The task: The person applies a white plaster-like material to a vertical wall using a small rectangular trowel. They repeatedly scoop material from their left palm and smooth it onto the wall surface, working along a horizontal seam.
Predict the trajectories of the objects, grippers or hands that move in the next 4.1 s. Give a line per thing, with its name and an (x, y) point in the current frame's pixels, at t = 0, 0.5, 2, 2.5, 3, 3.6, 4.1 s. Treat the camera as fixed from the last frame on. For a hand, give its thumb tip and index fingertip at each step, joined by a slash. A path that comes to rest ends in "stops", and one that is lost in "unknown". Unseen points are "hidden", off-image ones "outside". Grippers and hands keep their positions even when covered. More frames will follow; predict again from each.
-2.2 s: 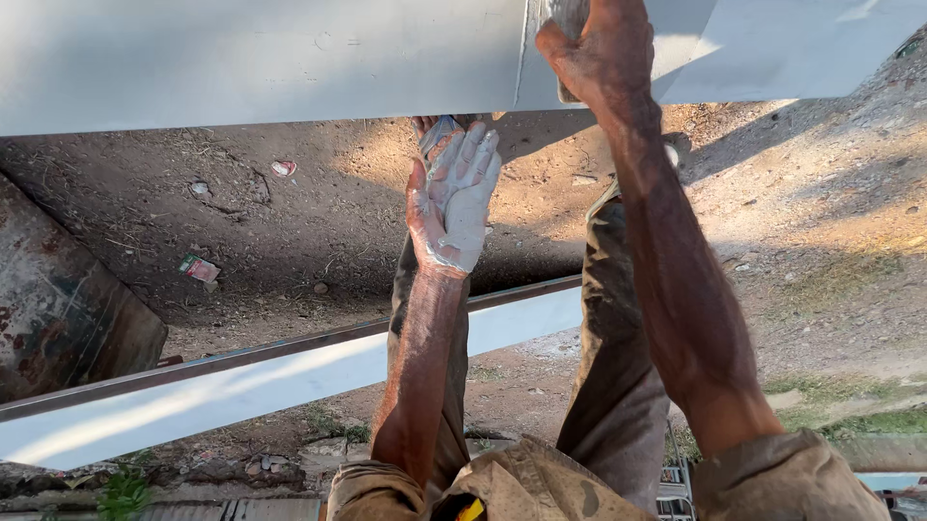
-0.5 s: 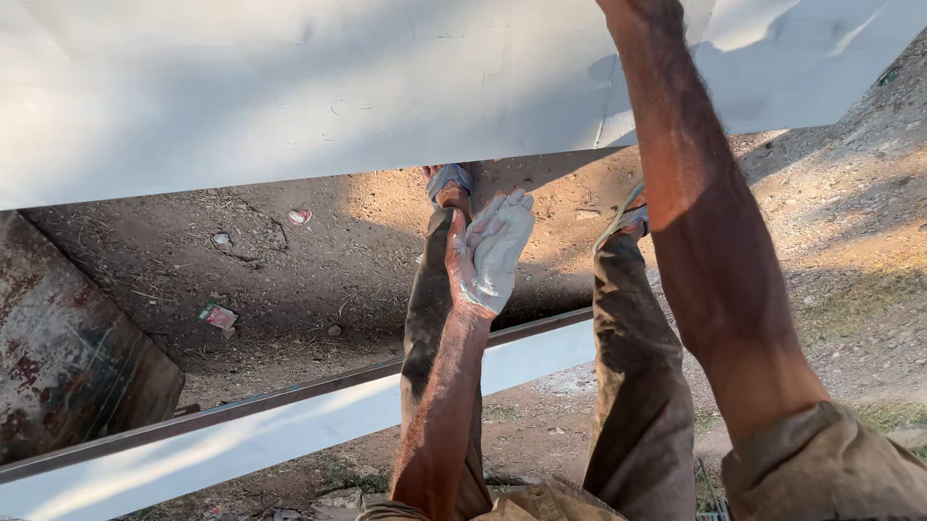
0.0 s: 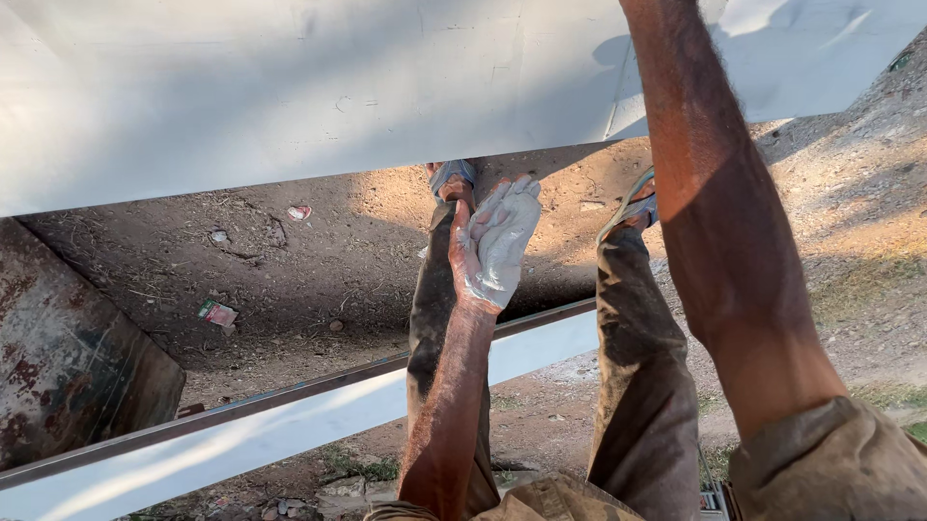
small plaster-coated trowel: hidden (568, 63) hidden hidden (723, 48) (620, 156) (599, 247)
left hand: (455, 206)/(506, 183) (438, 217)/(491, 185) (543, 214)/(568, 192) (553, 208)/(576, 189) (565, 211)/(583, 189) (533, 218)/(545, 194) (530, 173)/(576, 153)

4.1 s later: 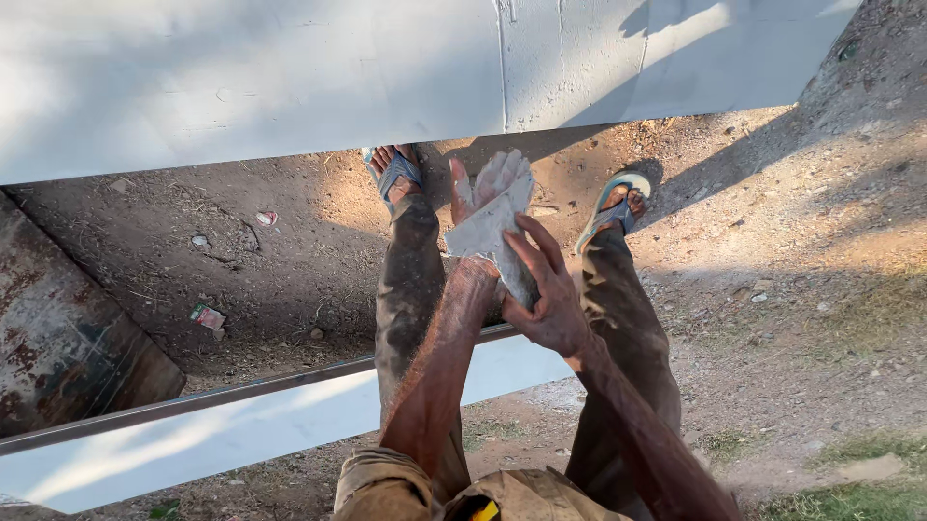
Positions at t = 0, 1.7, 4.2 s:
small plaster-coated trowel: (498, 234) hidden (528, 97)
left hand: (451, 170)/(503, 152) (389, 141)/(453, 113) (373, 165)/(448, 149)
right hand: (509, 297)/(511, 235) outside (506, 93)/(525, 30)

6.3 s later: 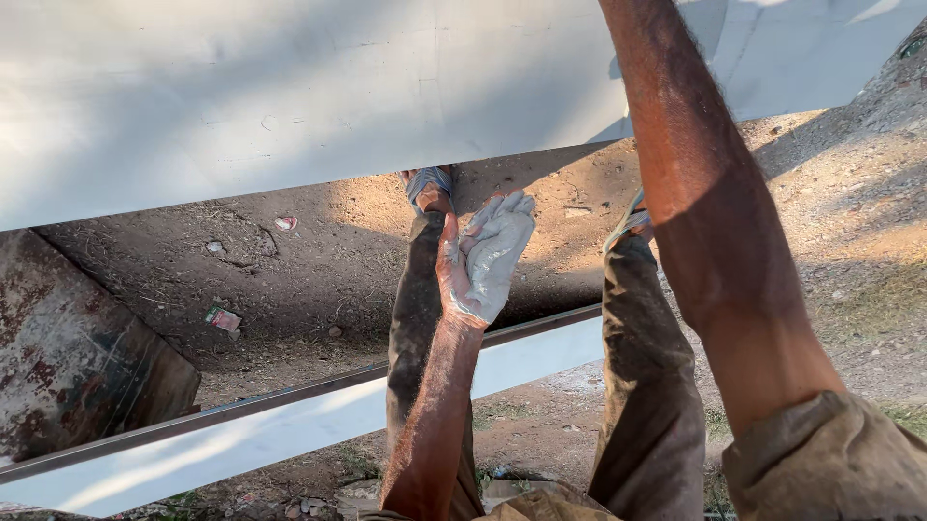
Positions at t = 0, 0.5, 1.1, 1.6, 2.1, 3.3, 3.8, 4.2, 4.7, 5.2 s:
small plaster-coated trowel: hidden hidden (559, 117) (641, 230) (805, 404) hidden hidden hidden (653, 140) (640, 247)
left hand: (443, 216)/(499, 194) (449, 214)/(503, 192) (427, 220)/(488, 190) (485, 210)/(532, 179) (762, 241)/(727, 229) (577, 201)/(611, 182) (582, 199)/(611, 180) (582, 209)/(610, 190) (574, 228)/(591, 206) (564, 198)/(594, 186)

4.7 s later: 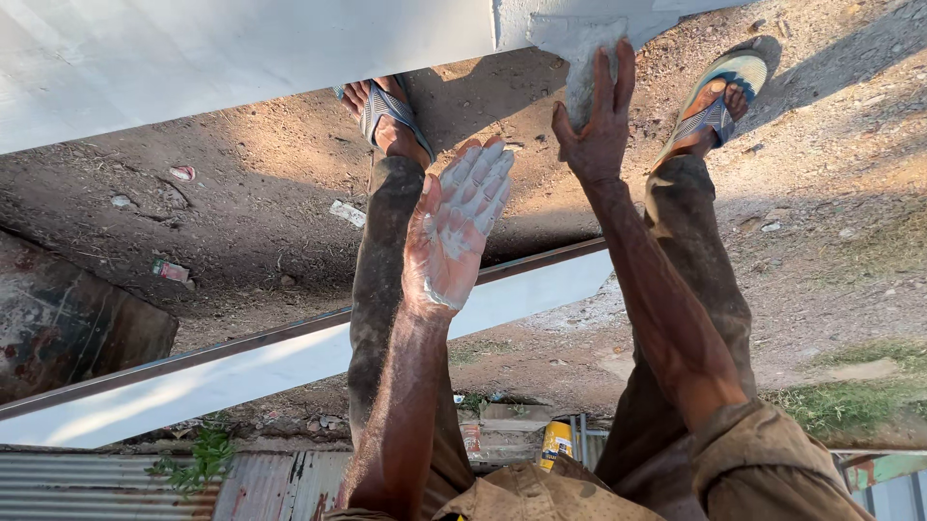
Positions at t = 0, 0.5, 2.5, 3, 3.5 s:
small plaster-coated trowel: (587, 46) (528, 200) outside (591, 150) (647, 236)
left hand: (423, 182)/(474, 146) (456, 135)/(510, 114) (300, 144)/(389, 90) (396, 104)/(439, 65) (563, 42)/(748, 18)
right hand: (559, 100)/(601, 39) (544, 261)/(552, 195) outside (598, 206)/(589, 132) (635, 337)/(700, 277)

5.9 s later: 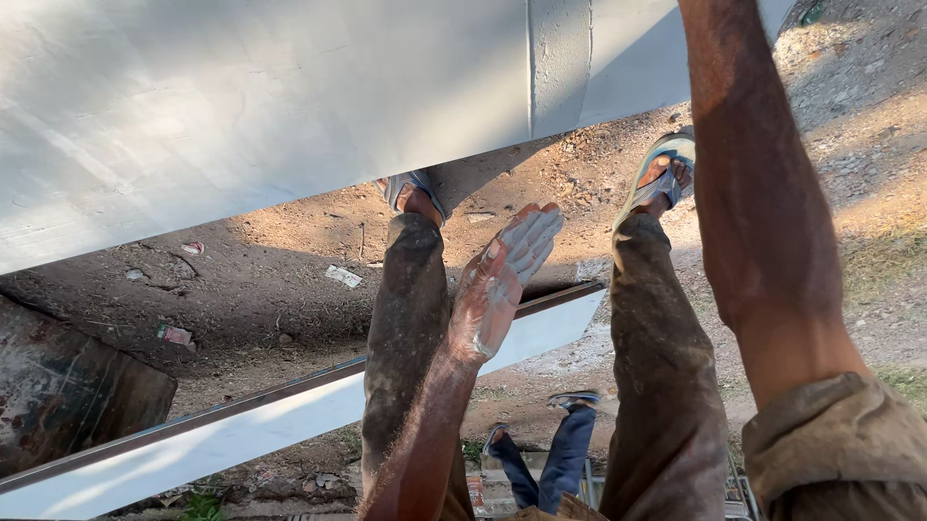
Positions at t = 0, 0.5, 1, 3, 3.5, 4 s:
small plaster-coated trowel: hidden (606, 99) (584, 152) hidden hidden hidden
left hand: (496, 246)/(533, 210) (500, 272)/(531, 225) (469, 245)/(490, 210) (516, 213)/(537, 170) (512, 215)/(533, 172) (523, 244)/(539, 193)

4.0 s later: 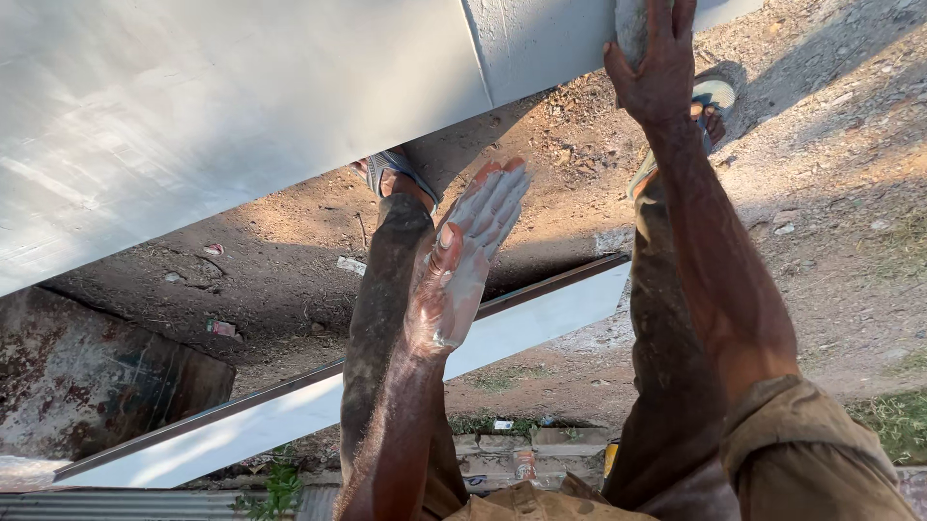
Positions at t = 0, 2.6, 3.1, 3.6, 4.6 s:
left hand: (453, 229)/(493, 167) (404, 156)/(435, 123) (403, 165)/(426, 127) (353, 184)/(397, 140) (594, 133)/(733, 70)

